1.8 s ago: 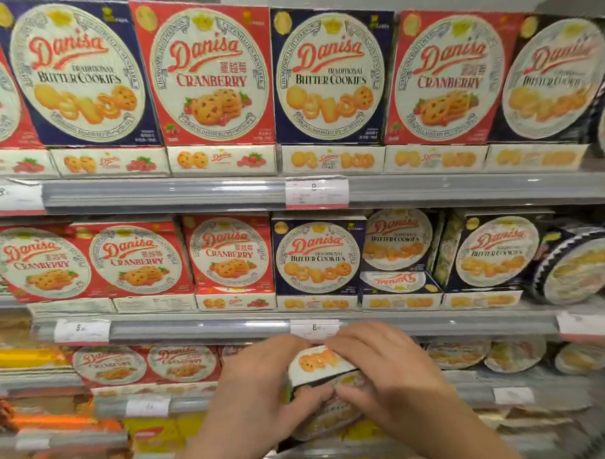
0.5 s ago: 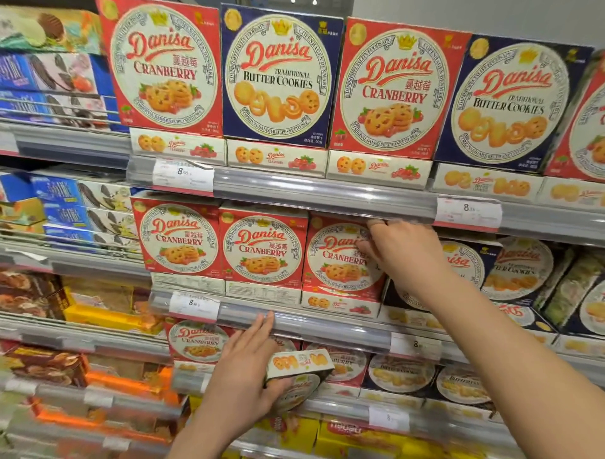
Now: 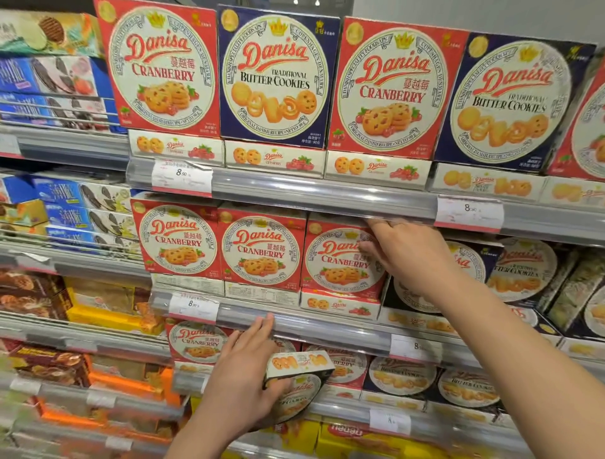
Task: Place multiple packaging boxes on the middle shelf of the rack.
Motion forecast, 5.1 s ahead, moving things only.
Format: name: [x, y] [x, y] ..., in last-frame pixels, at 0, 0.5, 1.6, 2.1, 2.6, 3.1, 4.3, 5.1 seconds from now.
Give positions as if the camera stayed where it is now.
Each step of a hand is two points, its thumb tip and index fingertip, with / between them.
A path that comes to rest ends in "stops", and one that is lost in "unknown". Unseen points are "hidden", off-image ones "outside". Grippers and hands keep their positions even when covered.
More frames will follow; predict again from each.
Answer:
navy Danisa butter cookies box: [297, 384] [297, 385] [343, 404] [377, 398] [422, 388] outside [578, 304] [573, 298]
left hand: [297, 376]/[286, 345] [298, 377]/[287, 348] [330, 376]/[325, 327] [300, 317]/[265, 278] [307, 319]/[273, 281] [430, 304]/[431, 264] [458, 293]/[453, 248] [460, 293]/[450, 246]
right hand: [357, 238]/[363, 214] [360, 241]/[366, 222] [348, 398]/[345, 364] [393, 397]/[388, 365] [432, 385]/[428, 353] [595, 330]/[598, 291] [536, 318]/[556, 255] [534, 305]/[551, 248]

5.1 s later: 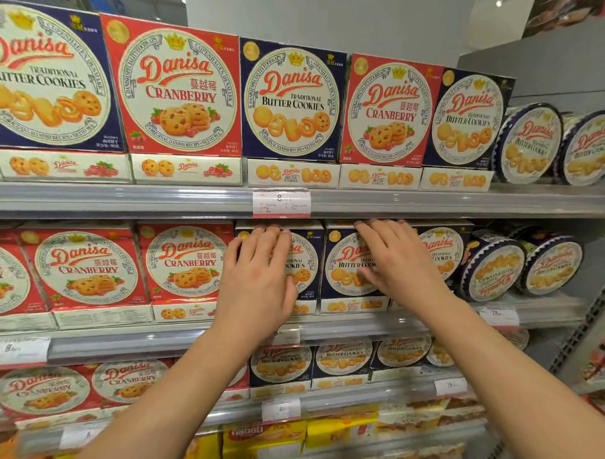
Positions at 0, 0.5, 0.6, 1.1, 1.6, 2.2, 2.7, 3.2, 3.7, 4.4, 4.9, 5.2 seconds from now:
red Danisa cranberry cookies box: [389, 112] [389, 112] [389, 112] [386, 116] [412, 139] [236, 244] [204, 240] [190, 235] [24, 62] outside [24, 82] [30, 83]
navy Danisa butter cookies box: [43, 78] [43, 78] [43, 78] [43, 78] [43, 78] [43, 78] [35, 78] outside [2, 289] [22, 293] stops
left hand: [288, 276]/[280, 235] [264, 255]/[261, 209] [253, 249]/[243, 195] [244, 255]/[233, 205] [248, 256]/[235, 207] outside [52, 44]/outside outside [16, 272]/outside [22, 273]/[22, 242] [31, 272]/[20, 245] [33, 274]/[22, 247]
right hand: [361, 274]/[364, 224] [397, 209]/[393, 201] [406, 169]/[403, 154] [393, 109]/[408, 56] [424, 121]/[437, 62] [240, 207]/[241, 171] [205, 207]/[206, 166] [193, 193]/[190, 153] outside outside [13, 69]/outside [25, 76]/outside

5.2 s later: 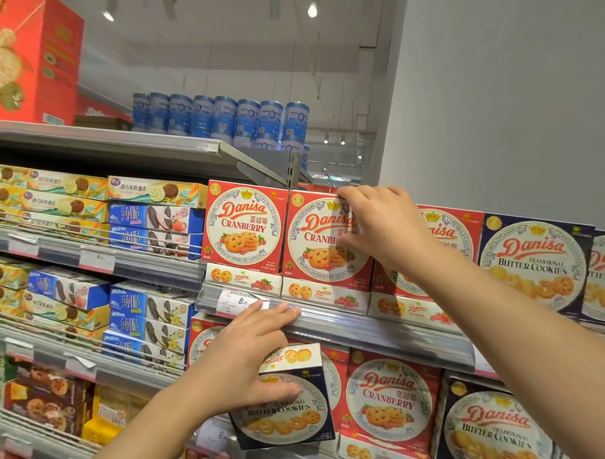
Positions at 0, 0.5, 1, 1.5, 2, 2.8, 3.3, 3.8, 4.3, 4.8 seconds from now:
navy Danisa butter cookies box: [281, 402] [283, 406] [308, 404] [412, 378] [415, 373] [430, 374] [544, 385] outside outside outside
left hand: [305, 391]/[289, 358] [306, 393]/[288, 361] [327, 377]/[301, 349] [203, 229]/[209, 233] [202, 244]/[214, 243] [289, 265]/[296, 251] [512, 433]/[495, 401] outside [540, 452]/[514, 377] [540, 442]/[506, 381]
right hand: [328, 237]/[335, 186] [332, 234]/[339, 190] [335, 372]/[327, 283] [443, 371]/[428, 341] [456, 358]/[437, 334] [471, 353]/[446, 338] outside outside outside outside

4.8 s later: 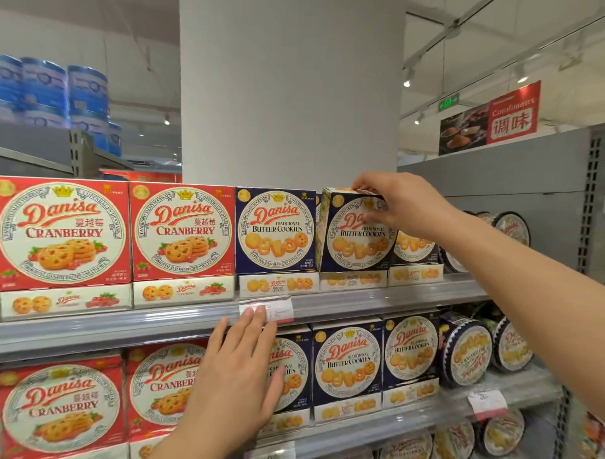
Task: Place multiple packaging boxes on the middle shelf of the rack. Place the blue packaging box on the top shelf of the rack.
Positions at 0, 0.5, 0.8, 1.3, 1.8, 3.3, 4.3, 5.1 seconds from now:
left hand: [281, 367]/[267, 327] [286, 351]/[267, 326] [282, 345]/[267, 328] [277, 355]/[265, 351] [275, 355]/[264, 359] outside outside outside
right hand: [362, 217]/[354, 187] [352, 240]/[347, 186] [349, 239]/[342, 185] [343, 229]/[341, 180] [348, 229]/[349, 191] [120, 386]/[127, 331] outside outside

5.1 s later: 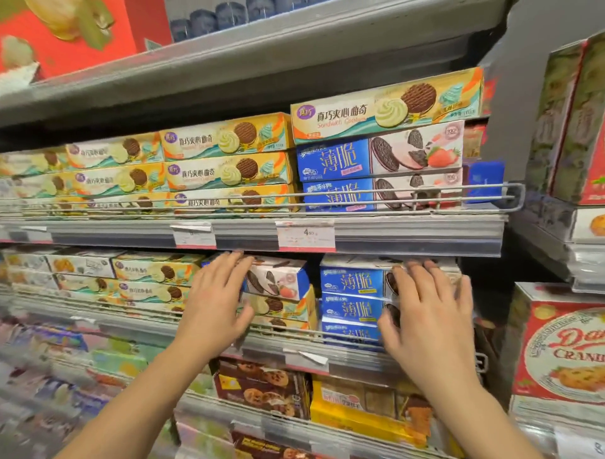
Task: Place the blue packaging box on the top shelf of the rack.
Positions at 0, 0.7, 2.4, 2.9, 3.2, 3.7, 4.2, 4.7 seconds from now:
yellow sandwich cookie box: [386, 107] [386, 107] hidden [215, 296] [228, 278] [238, 272] [191, 259] [191, 259]
blue strawberry Oreo thins box: [253, 277] [275, 284] [185, 282] [151, 288] [149, 288] [152, 287] [195, 300] [288, 200]
left hand: [249, 303]/[247, 264] [248, 306]/[259, 267] [153, 310]/[160, 278] [115, 312]/[120, 287] [116, 309]/[118, 286] [122, 312]/[127, 287] [180, 326]/[194, 284] [220, 220]/[194, 182]
right hand: [389, 313]/[401, 277] [335, 142]/[353, 99] unknown

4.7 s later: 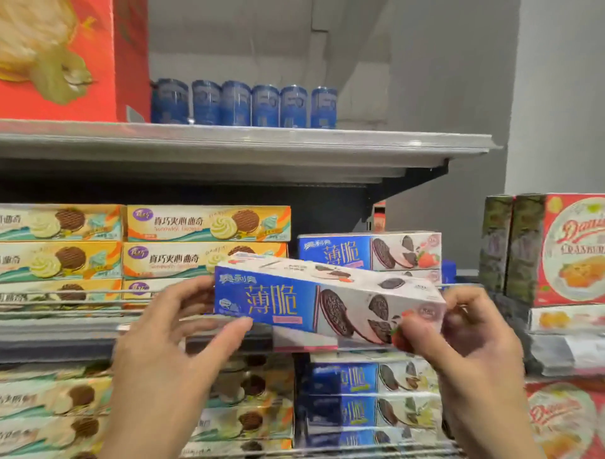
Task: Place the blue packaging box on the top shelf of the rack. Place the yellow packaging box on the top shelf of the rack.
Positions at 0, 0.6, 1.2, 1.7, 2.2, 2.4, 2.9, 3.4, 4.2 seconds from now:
blue strawberry Oreo thins box: [326, 303] [376, 202] [366, 217] [369, 213] stops
left hand: [258, 334]/[222, 284] [334, 239]/[301, 192] [336, 253]/[307, 214] [334, 272]/[321, 241] [335, 276]/[323, 245] [332, 276]/[323, 246] [277, 345]/[277, 298] [161, 417]/[165, 353] [93, 414]/[97, 357]
right hand: [405, 322]/[437, 317] [462, 221]/[457, 195] [433, 226]/[440, 199] [432, 250]/[433, 226] [435, 253]/[433, 226] [433, 254]/[433, 226] [387, 369]/[381, 324] [320, 419]/[312, 368] [271, 431]/[278, 366]

